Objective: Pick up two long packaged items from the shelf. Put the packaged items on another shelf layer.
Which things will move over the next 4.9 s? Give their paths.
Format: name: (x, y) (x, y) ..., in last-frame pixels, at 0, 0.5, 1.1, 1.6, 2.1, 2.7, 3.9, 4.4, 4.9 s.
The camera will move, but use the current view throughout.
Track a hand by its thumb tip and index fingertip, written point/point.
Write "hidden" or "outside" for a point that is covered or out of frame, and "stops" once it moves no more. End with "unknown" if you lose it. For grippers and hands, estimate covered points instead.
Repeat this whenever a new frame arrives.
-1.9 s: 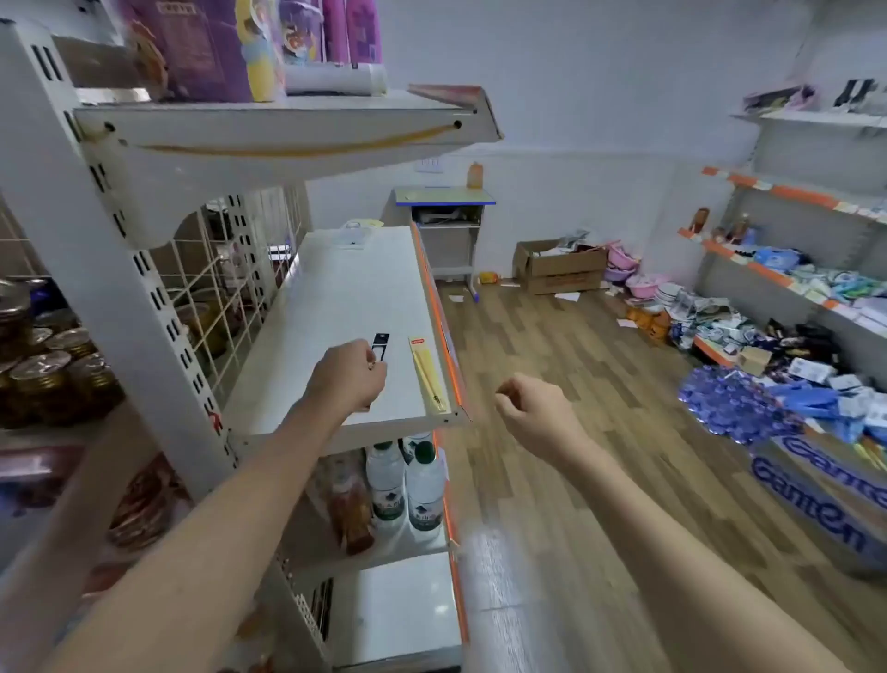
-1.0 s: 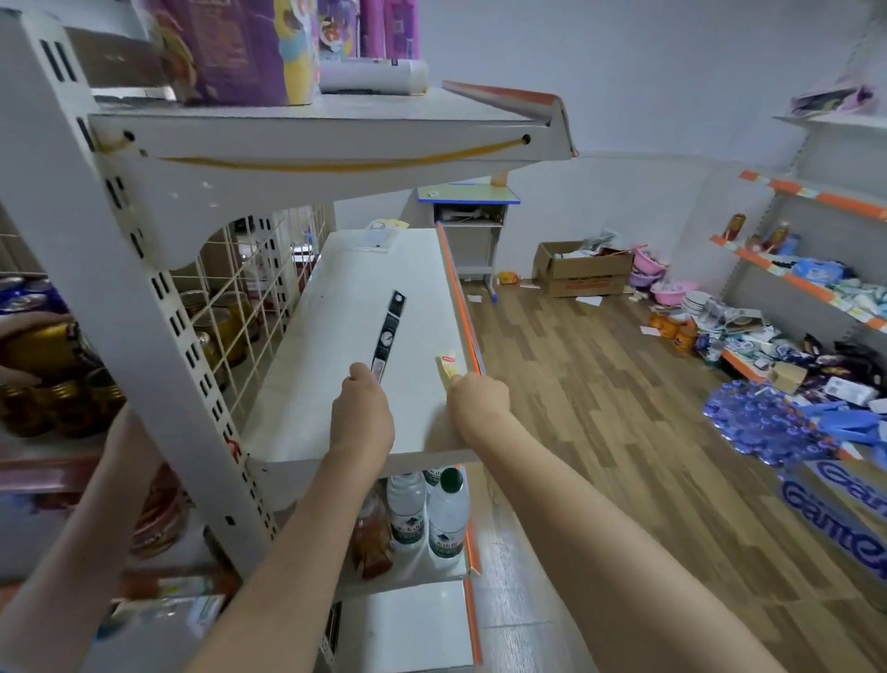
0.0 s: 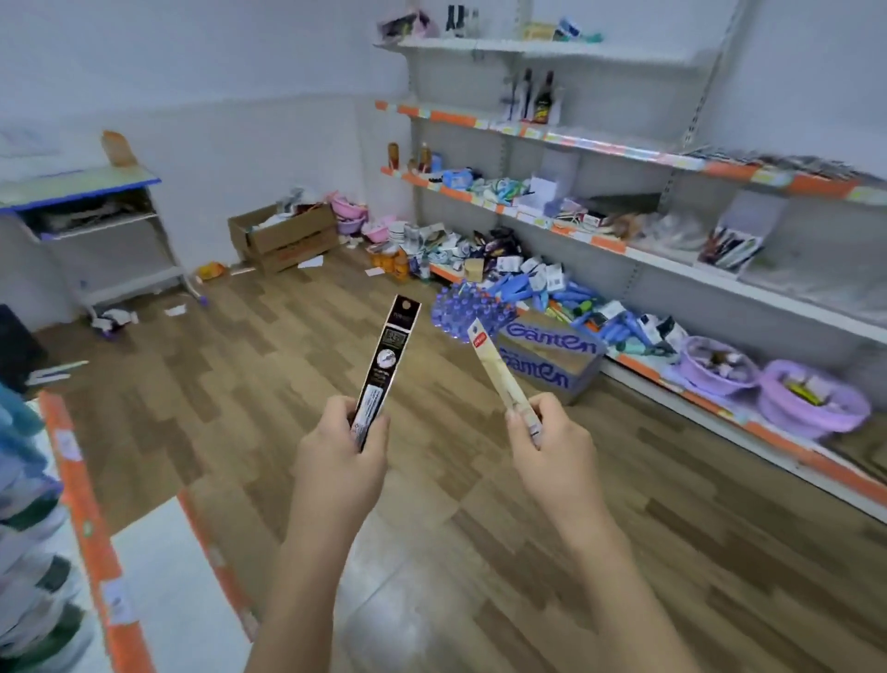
long black refill packet: (384, 372) (473, 276) (655, 208) (710, 169) (754, 159) (877, 158) outside outside outside
long yellow refill packet: (504, 380) (574, 302) (746, 242) (803, 193) (854, 189) outside outside outside outside
left hand: (380, 411)/(371, 421) (459, 288)/(452, 303) (641, 221)/(632, 230) (700, 186)/(695, 190) (741, 170)/(734, 174) (862, 169)/(863, 172) outside outside outside
right hand: (511, 405)/(517, 421) (581, 323)/(581, 334) (740, 261)/(739, 272) (802, 211)/(800, 219) (849, 199)/(853, 206) outside outside outside outside

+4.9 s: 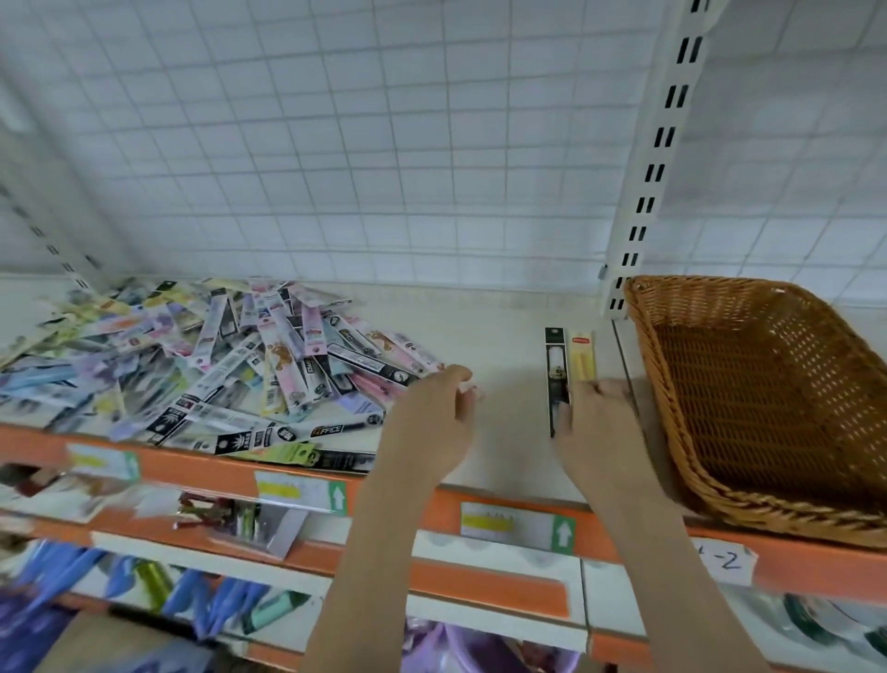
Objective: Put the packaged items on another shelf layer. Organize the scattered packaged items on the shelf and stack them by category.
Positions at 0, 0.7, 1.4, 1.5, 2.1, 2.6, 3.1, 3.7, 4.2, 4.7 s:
bunch of pink, black and blue refill packets: (420, 357) (420, 357) (461, 313) (471, 328) (481, 319) (405, 323) (414, 307) (411, 313) (406, 313) (411, 299)
bunch of black, pink and yellow refill packets: (374, 366) (374, 366) (379, 369) (390, 373) (372, 297) (255, 282) (295, 258) (312, 267) (270, 279) (280, 260)
left hand: (471, 382)/(473, 363) (235, 338)/(246, 335) (342, 348)/(354, 352) (365, 350)/(378, 343) (350, 296)/(349, 295) (247, 292)/(242, 315) (286, 276)/(282, 286) (293, 296)/(299, 300) (258, 304)/(251, 311) (269, 280)/(280, 294)
right hand: (581, 401)/(565, 398) (426, 352)/(440, 347) (460, 314)/(464, 318) (468, 324)/(469, 322) (464, 317)/(464, 310) (379, 332)/(396, 335) (419, 312)/(422, 318) (414, 313)/(418, 321) (406, 311)/(408, 324) (390, 296)/(409, 317)

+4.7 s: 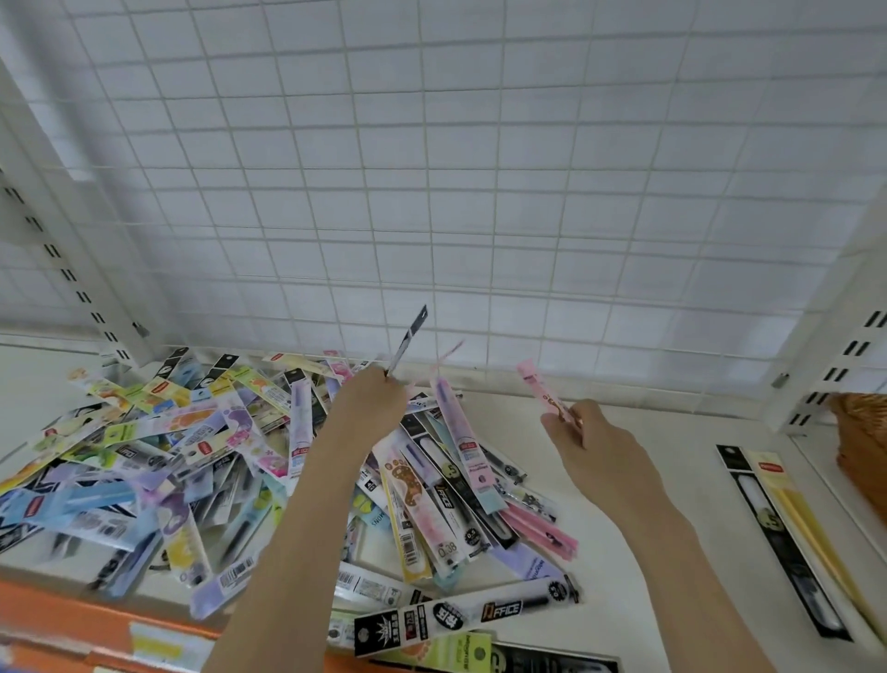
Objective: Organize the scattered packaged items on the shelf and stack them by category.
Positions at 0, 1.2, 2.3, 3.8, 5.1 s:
bunch of pink, black and blue refill packets: (557, 407) (569, 443) (516, 425) (495, 435) (553, 439)
bunch of black, pink and yellow refill packets: (401, 354) (454, 396) (387, 389) (349, 382) (381, 374)
left hand: (390, 380)/(397, 395) (439, 392)/(436, 387) (367, 402)/(367, 420) (339, 421)/(339, 441) (376, 412)/(364, 424)
right hand: (551, 410)/(567, 434) (555, 456)/(577, 463) (536, 444)/(542, 441) (499, 448)/(520, 473) (536, 458)/(579, 480)

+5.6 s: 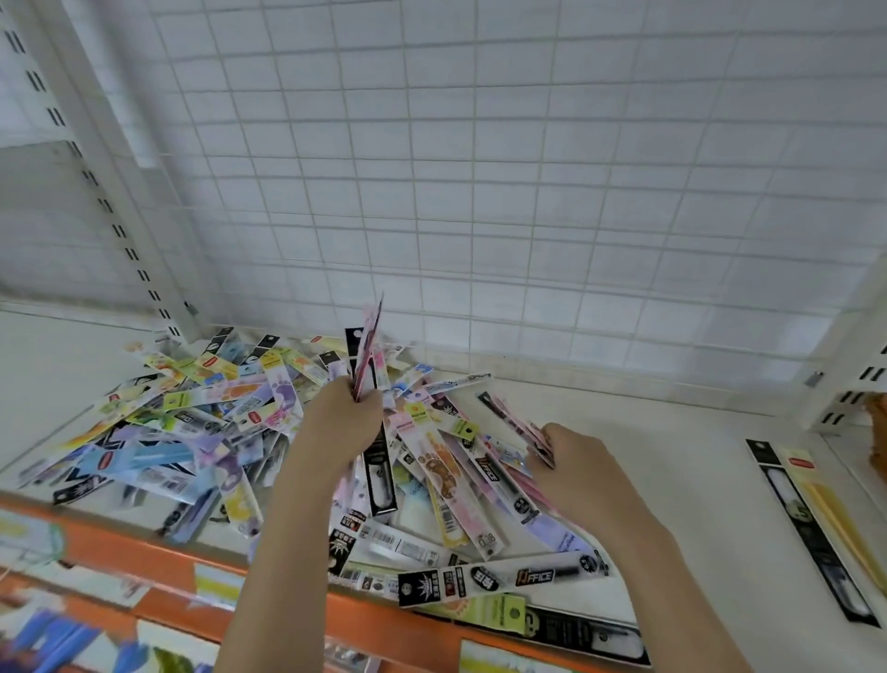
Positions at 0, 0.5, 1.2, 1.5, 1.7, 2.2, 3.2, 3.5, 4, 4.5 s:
bunch of pink, black and blue refill packets: (525, 434) (490, 441) (595, 434) (582, 443) (574, 444) (523, 506) (518, 483) (542, 500) (547, 486) (482, 444)
bunch of black, pink and yellow refill packets: (366, 369) (352, 387) (433, 411) (408, 390) (383, 387) (389, 409) (308, 482) (310, 474) (389, 417) (331, 381)
left hand: (370, 395)/(364, 410) (373, 408)/(349, 445) (435, 447)/(418, 461) (412, 418)/(410, 431) (391, 397)/(400, 404) (402, 418)/(385, 451) (327, 505)/(301, 541) (325, 499)/(302, 538) (398, 462)/(348, 458) (342, 417)/(322, 438)
right hand: (528, 452)/(539, 465) (485, 473)/(512, 477) (591, 464)/(603, 461) (577, 464)/(604, 492) (578, 464)/(597, 489) (509, 537)/(530, 532) (520, 505)/(529, 493) (533, 519)/(563, 522) (546, 505)/(575, 526) (480, 468)/(496, 484)

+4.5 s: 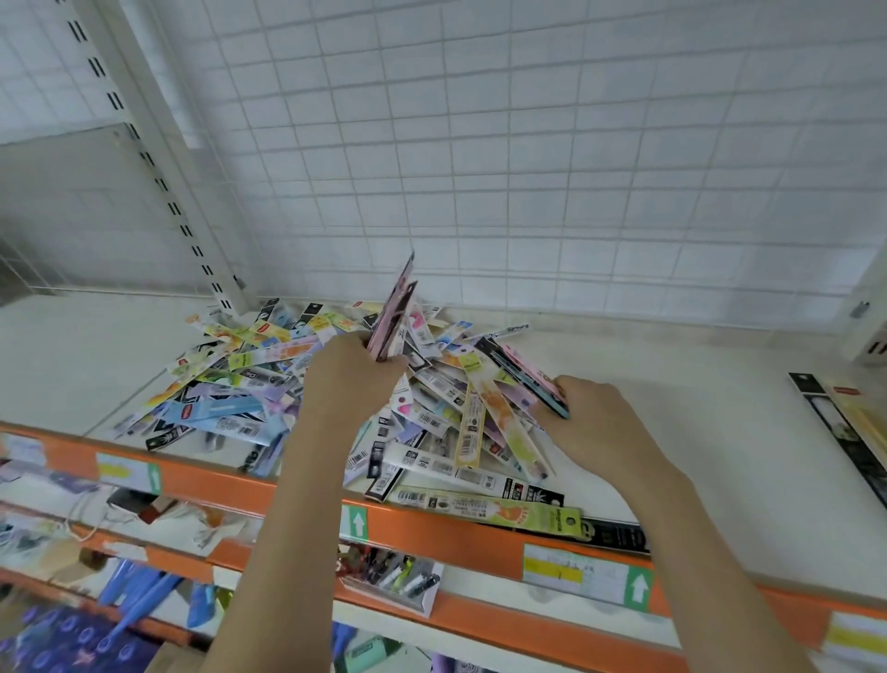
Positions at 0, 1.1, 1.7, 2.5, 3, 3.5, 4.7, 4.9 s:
bunch of pink, black and blue refill packets: (531, 380) (561, 382) (598, 386) (596, 377) (528, 378) (599, 387) (789, 339) (855, 374)
bunch of black, pink and yellow refill packets: (391, 322) (373, 333) (458, 352) (457, 368) (387, 366) (403, 350) (573, 300) (623, 318)
left hand: (401, 357)/(387, 373) (402, 355)/(391, 378) (467, 375)/(437, 402) (445, 404)/(428, 414) (382, 400)/(377, 415) (391, 375)/(394, 385) (609, 307)/(597, 307) (663, 323)/(650, 322)
right hand: (530, 401)/(546, 416) (546, 413)/(562, 427) (580, 393)/(599, 427) (603, 408)/(615, 427) (501, 393)/(544, 413) (590, 418)/(597, 417) (776, 365)/(798, 369) (855, 398)/outside

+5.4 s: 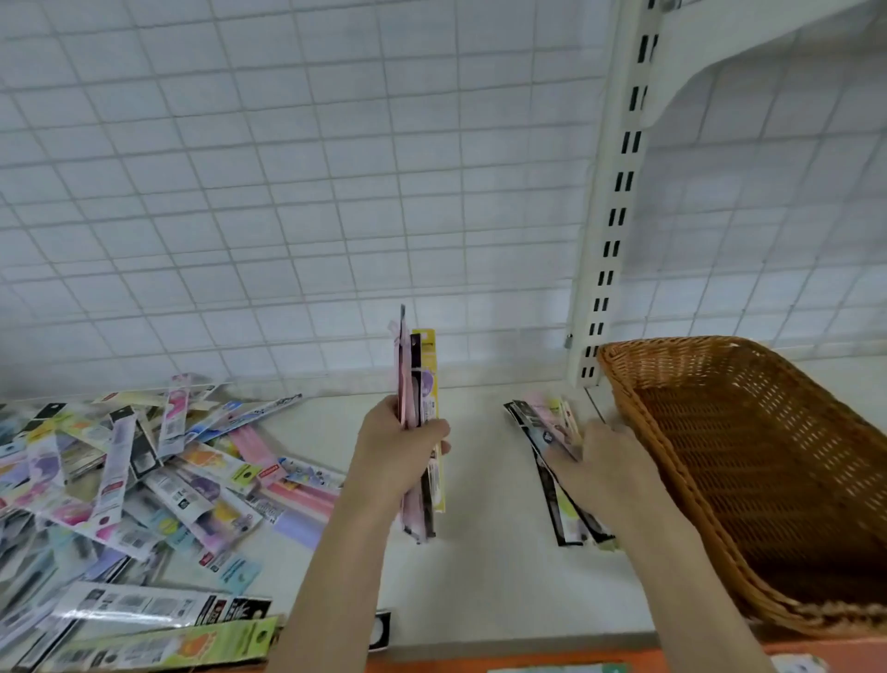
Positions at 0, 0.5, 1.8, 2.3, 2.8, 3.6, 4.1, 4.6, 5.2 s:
bunch of pink, black and blue refill packets: (557, 451) (555, 450) (548, 434) stops
bunch of black, pink and yellow refill packets: (419, 409) (459, 398) (494, 447) stops
bright pink patterned refill packet: (175, 415) (175, 415) (175, 415) (175, 415) (175, 415) (188, 413) (194, 409) (213, 437) (223, 429)
left hand: (441, 426)/(435, 419) (485, 432)/(473, 424) (212, 484)/(218, 464) (25, 514)/(5, 541) (33, 509)/(27, 529) outside (33, 498)/(27, 517) (60, 449)/(70, 460) (99, 462)/(146, 438)
right hand: (549, 439)/(580, 435) (585, 440)/(584, 423) (362, 451)/(363, 440) (199, 490)/(215, 483) (178, 464)/(193, 466) (192, 415)/(183, 426) (202, 440)/(202, 437) (208, 469)/(227, 470) (214, 461)/(217, 459)

